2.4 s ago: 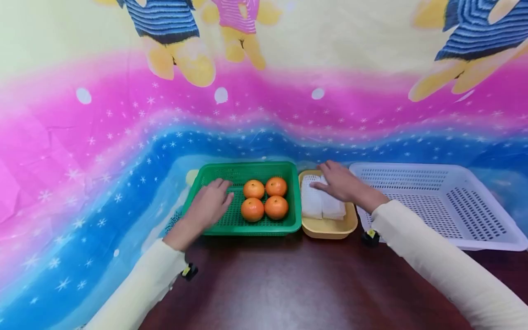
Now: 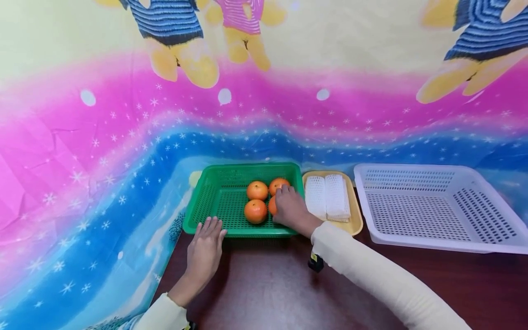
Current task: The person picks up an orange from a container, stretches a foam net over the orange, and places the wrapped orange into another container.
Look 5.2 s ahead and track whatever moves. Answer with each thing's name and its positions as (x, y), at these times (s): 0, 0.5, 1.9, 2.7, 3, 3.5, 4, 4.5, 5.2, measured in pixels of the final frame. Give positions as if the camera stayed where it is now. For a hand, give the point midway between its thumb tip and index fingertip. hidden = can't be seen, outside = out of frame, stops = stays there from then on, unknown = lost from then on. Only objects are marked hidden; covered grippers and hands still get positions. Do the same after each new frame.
orange: (275, 206) (279, 197) (342, 228) (338, 256) (337, 263) stops
left hand: (225, 227) (227, 227) (297, 228) (338, 256) (336, 262) stops
right hand: (278, 205) (281, 196) (342, 230) (337, 259) (338, 266) (337, 264) (338, 264) (336, 265) (335, 260)

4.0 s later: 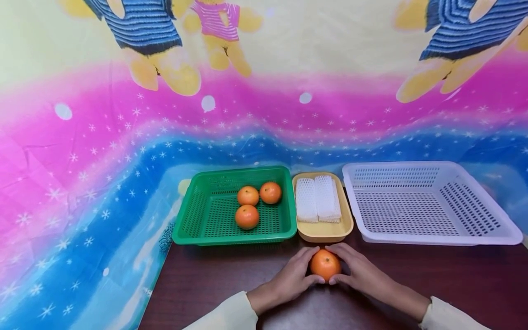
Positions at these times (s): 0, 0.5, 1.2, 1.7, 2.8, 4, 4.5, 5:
white foam net: (328, 197) (328, 197) (328, 197) (328, 197) (326, 197) (325, 190) (339, 200) (334, 217)
right hand: (330, 266) (328, 267) (326, 262) (326, 231) (329, 189) (329, 187) (342, 195) (337, 211)

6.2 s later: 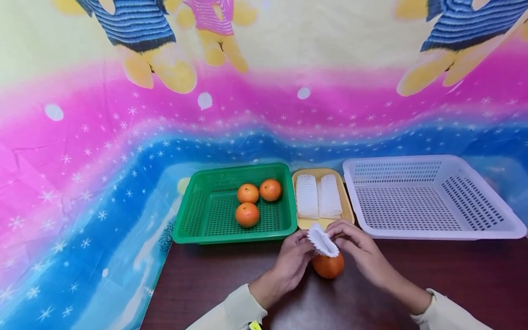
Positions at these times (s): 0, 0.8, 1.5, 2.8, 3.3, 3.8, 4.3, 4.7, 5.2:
white foam net: (323, 242) (322, 250) (324, 236) (330, 258) (331, 257) (331, 260) (331, 260) (330, 254) (329, 254)
left hand: (323, 237) (322, 245) (305, 223) (315, 242) (313, 246) (313, 250) (314, 254) (315, 244) (317, 244)
right hand: (333, 240) (330, 246) (339, 240) (348, 241) (346, 240) (341, 248) (342, 247) (345, 238) (342, 236)

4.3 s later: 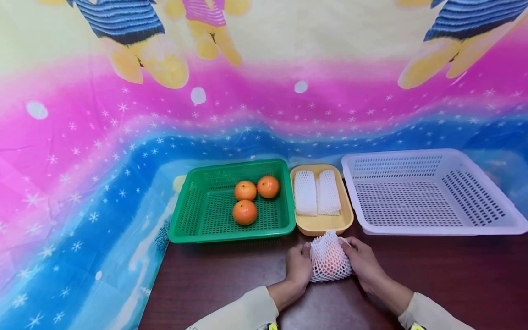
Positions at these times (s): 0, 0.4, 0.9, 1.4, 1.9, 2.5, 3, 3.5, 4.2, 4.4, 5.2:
orange: (330, 260) (329, 254) (327, 252) (329, 250) (334, 247) (321, 240) (330, 237) (336, 236) (379, 172) (385, 173) (384, 182)
white foam net: (330, 258) (329, 251) (327, 251) (329, 248) (335, 246) (324, 244) (331, 242) (337, 240) (375, 170) (380, 172) (379, 182)
left hand: (312, 252) (314, 242) (315, 241) (314, 237) (326, 242) (325, 236) (330, 233) (336, 230) (369, 226) (387, 229) (380, 227)
right hand: (341, 244) (344, 235) (341, 233) (342, 235) (344, 241) (347, 244) (343, 236) (344, 235) (381, 177) (388, 174) (386, 181)

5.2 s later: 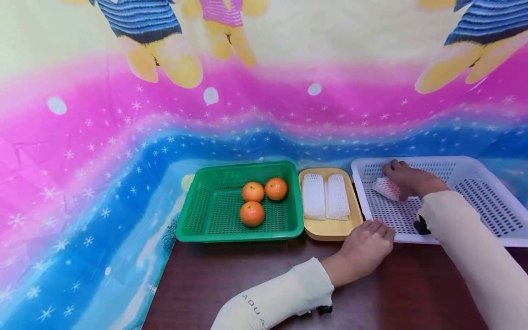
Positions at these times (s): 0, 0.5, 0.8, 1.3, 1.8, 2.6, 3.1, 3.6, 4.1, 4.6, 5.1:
orange: (252, 214) (252, 214) (252, 214) (252, 214) (252, 214) (250, 214) (248, 218) (251, 212) (275, 208) (304, 222) (325, 248)
white foam net: (389, 188) (389, 188) (390, 187) (396, 187) (403, 187) stops
left hand: (391, 234) (392, 234) (394, 236) (336, 239) (240, 234) (220, 237) (220, 236) (223, 232) (265, 211) (304, 221) (326, 248)
right hand: (397, 187) (395, 189) (398, 189) (364, 181) (292, 200) (251, 214) (248, 216) (251, 213) (276, 209) (305, 225) (328, 252)

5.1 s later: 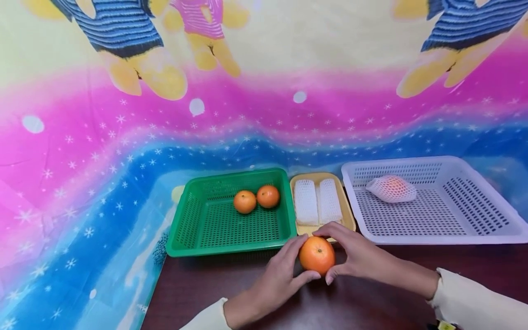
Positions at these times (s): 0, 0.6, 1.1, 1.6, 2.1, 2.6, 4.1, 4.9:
orange: (317, 256) (327, 278) stops
left hand: (318, 256) (329, 276) stops
right hand: (321, 259) (330, 281) (331, 282) (326, 276) (315, 209) (309, 202) (311, 189) (319, 202)

